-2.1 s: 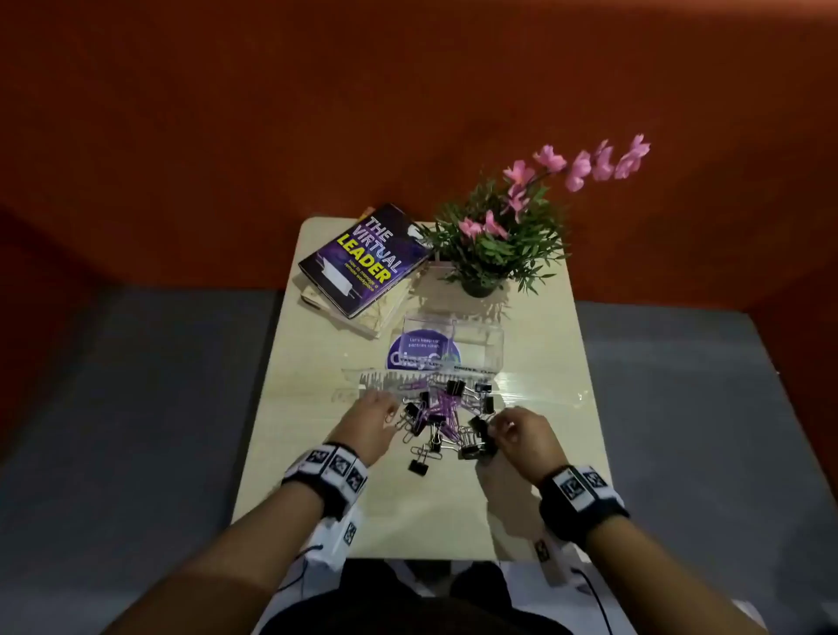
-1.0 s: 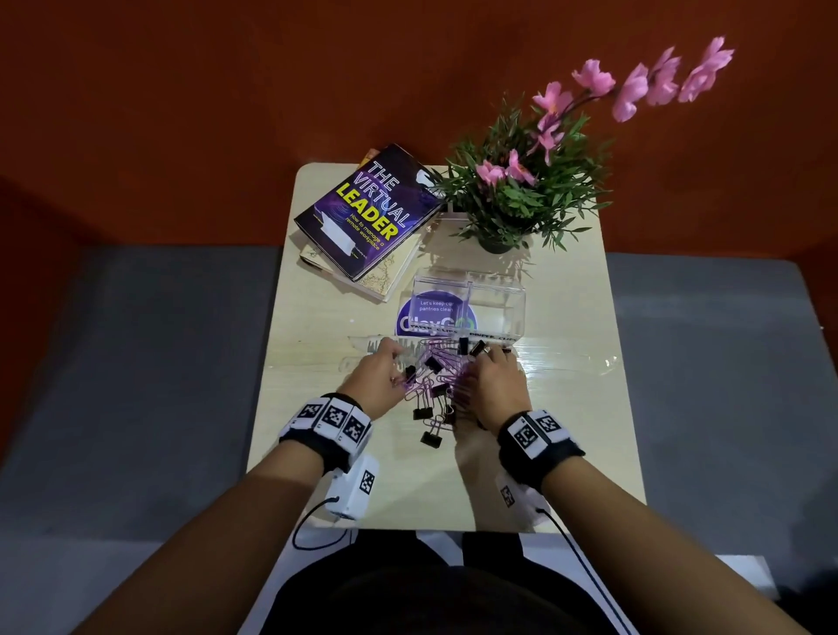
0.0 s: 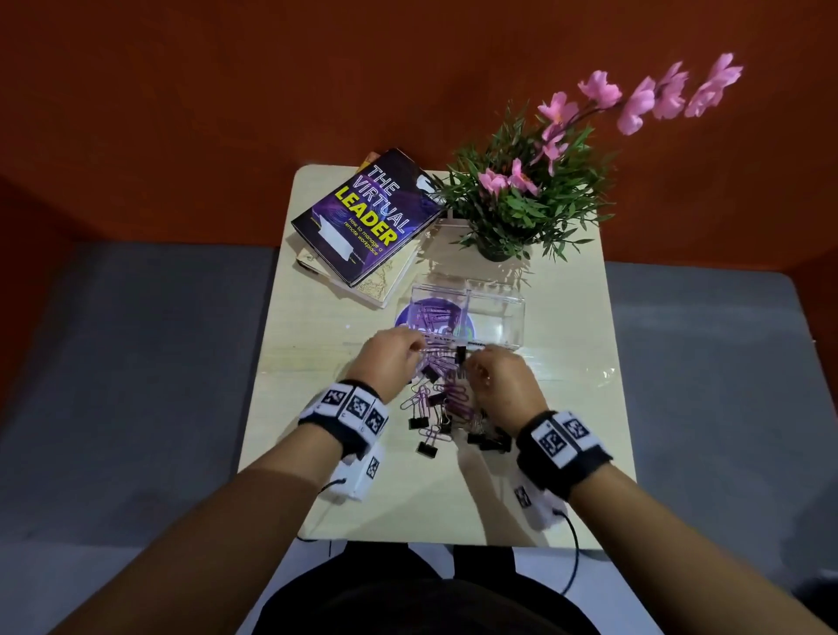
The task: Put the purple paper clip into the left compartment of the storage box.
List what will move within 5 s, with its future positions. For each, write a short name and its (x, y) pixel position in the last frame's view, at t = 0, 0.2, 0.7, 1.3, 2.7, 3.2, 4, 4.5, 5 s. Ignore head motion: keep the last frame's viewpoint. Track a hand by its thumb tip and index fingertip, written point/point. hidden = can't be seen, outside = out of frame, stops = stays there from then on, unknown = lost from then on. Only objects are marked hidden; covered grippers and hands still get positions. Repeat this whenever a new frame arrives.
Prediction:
bunch of purple paper clips: (446, 384) (446, 384) (446, 384) (413, 376) (429, 303) (436, 318) stops
left hand: (418, 350)/(424, 345) (443, 359)/(437, 338) (428, 372)/(432, 356) (410, 377)/(406, 367) (423, 305)/(424, 298) (411, 375)/(413, 377) (423, 413)/(420, 410) (401, 394)/(415, 388) (442, 443)/(438, 433)
right hand: (472, 371)/(466, 375) (474, 391)/(469, 380) (485, 386)/(483, 382) (457, 407)/(461, 393) (432, 311)/(435, 298) (439, 375)/(439, 382) (452, 410)/(465, 405) (463, 419)/(460, 397) (464, 407)/(469, 394)

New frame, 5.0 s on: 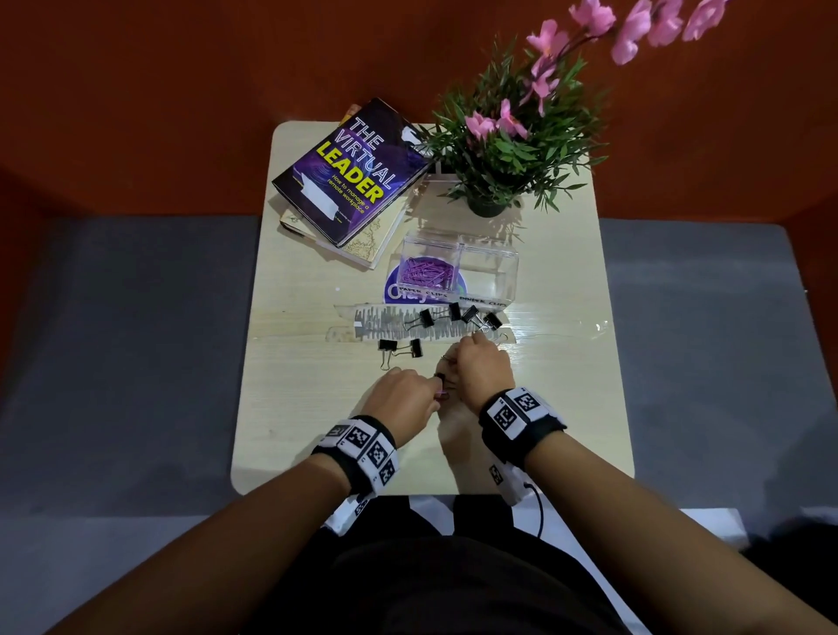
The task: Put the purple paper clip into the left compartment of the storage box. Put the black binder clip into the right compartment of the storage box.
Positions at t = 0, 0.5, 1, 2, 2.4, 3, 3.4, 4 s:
bunch of black binder clips: hidden hidden (481, 401) (481, 401) (481, 401) (474, 386) (500, 368) (472, 277)
bunch of black binder clips: hidden hidden hidden hidden hidden (422, 371) (454, 295) (468, 281)
left hand: (438, 399)/(433, 391) (429, 386)/(432, 386) (417, 265)/(434, 251) (388, 341)/(394, 321) (412, 416)/(407, 345) (422, 381)/(427, 367) (459, 304)/(464, 285) (436, 336)/(437, 319)
right hand: (458, 364)/(463, 352) (481, 347)/(482, 349) (519, 384)/(513, 385) (464, 270)/(462, 265) (453, 309)/(433, 293) (466, 400)/(459, 376) (489, 376)/(478, 368) (474, 274)/(467, 263)

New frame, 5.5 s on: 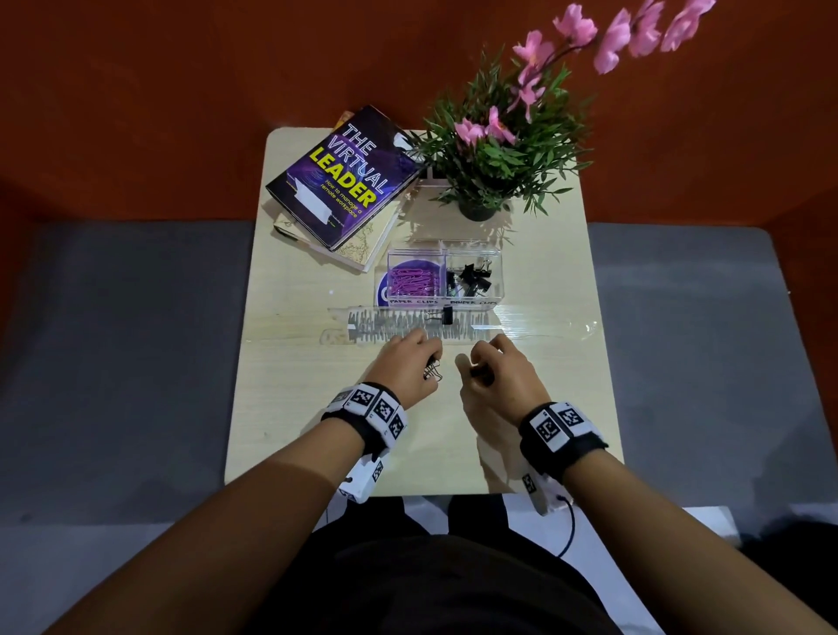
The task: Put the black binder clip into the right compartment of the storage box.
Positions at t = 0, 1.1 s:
left hand: (432, 380)/(435, 363) (435, 331)/(439, 312)
right hand: (469, 379)/(476, 371) (458, 341)/(442, 329)

